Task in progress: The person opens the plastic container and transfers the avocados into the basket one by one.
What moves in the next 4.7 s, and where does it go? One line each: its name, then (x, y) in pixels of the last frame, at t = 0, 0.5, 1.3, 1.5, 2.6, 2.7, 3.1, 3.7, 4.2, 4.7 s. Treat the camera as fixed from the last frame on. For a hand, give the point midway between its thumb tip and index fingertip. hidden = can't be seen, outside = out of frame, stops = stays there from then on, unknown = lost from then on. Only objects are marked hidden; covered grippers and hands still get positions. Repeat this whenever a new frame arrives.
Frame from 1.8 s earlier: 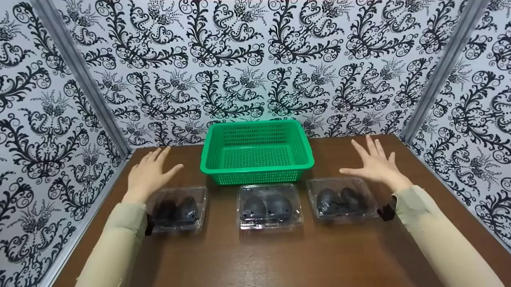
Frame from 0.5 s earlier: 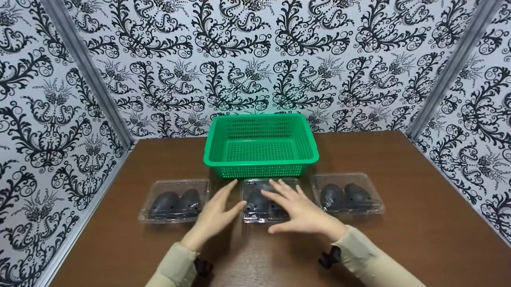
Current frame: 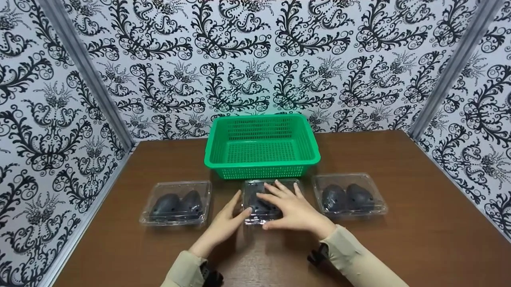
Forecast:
right hand: (262, 213) (262, 210) (264, 210) (262, 210) (261, 209) (261, 210) (261, 210) (263, 214) (281, 212) (282, 212)

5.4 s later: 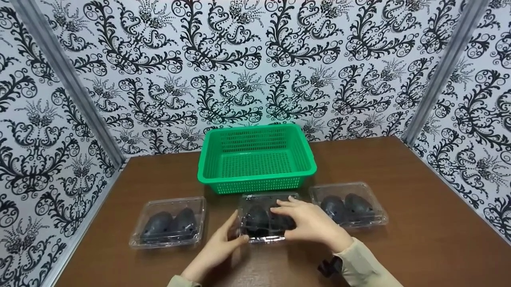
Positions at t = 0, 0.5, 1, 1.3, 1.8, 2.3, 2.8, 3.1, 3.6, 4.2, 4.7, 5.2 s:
right hand: (280, 224) (281, 223) (281, 223) (281, 223) (284, 220) (284, 219) (284, 218) (283, 217) (281, 215) (283, 213) (286, 208) (288, 202)

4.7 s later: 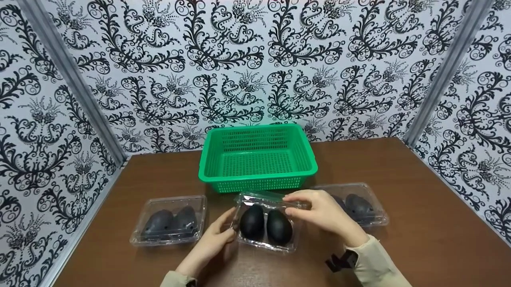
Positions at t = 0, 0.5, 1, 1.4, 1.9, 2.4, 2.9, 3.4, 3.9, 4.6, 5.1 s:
left hand: (236, 222) (235, 222) (235, 223) (234, 222) (234, 222) (233, 223) (233, 223) (232, 220) (225, 220) (223, 217) (225, 214)
right hand: (286, 207) (289, 202) (291, 198) (291, 197) (292, 197) (293, 197) (293, 197) (296, 195) (302, 192) (312, 200) (318, 199)

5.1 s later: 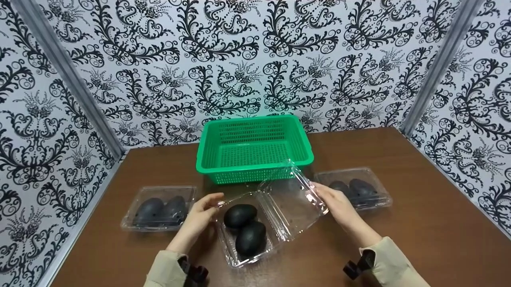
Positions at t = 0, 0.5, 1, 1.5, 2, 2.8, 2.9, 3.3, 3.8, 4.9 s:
dark avocado: (251, 238) (251, 238) (251, 238) (251, 238) (251, 238) (251, 238) (251, 238) (251, 238) (251, 238) (241, 227)
left hand: (222, 204) (225, 197) (228, 193) (227, 195) (223, 210) stops
right hand: (314, 189) (318, 203) (323, 225) (325, 233) (323, 232) (320, 226) (320, 226) (317, 228) (312, 227) (249, 224)

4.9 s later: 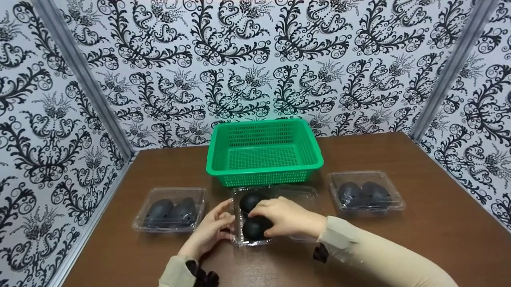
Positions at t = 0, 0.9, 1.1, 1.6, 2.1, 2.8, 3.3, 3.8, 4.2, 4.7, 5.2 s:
dark avocado: (258, 227) (256, 228) (257, 228) (257, 227) (257, 224) (258, 222) (258, 216) (258, 206) (259, 196) (266, 183) (270, 169)
right hand: (260, 227) (254, 230) (254, 231) (256, 230) (258, 226) (258, 222) (257, 218) (257, 209) (260, 197) (267, 185) (270, 171)

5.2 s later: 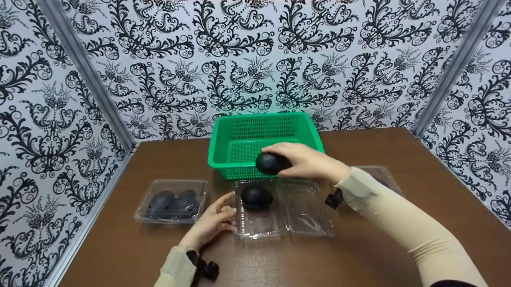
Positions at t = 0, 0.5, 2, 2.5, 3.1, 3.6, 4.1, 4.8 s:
dark avocado: (272, 163) (275, 147) (284, 143) (284, 148) (285, 152) stops
right hand: (272, 165) (275, 149) (282, 145) (283, 149) (285, 153) stops

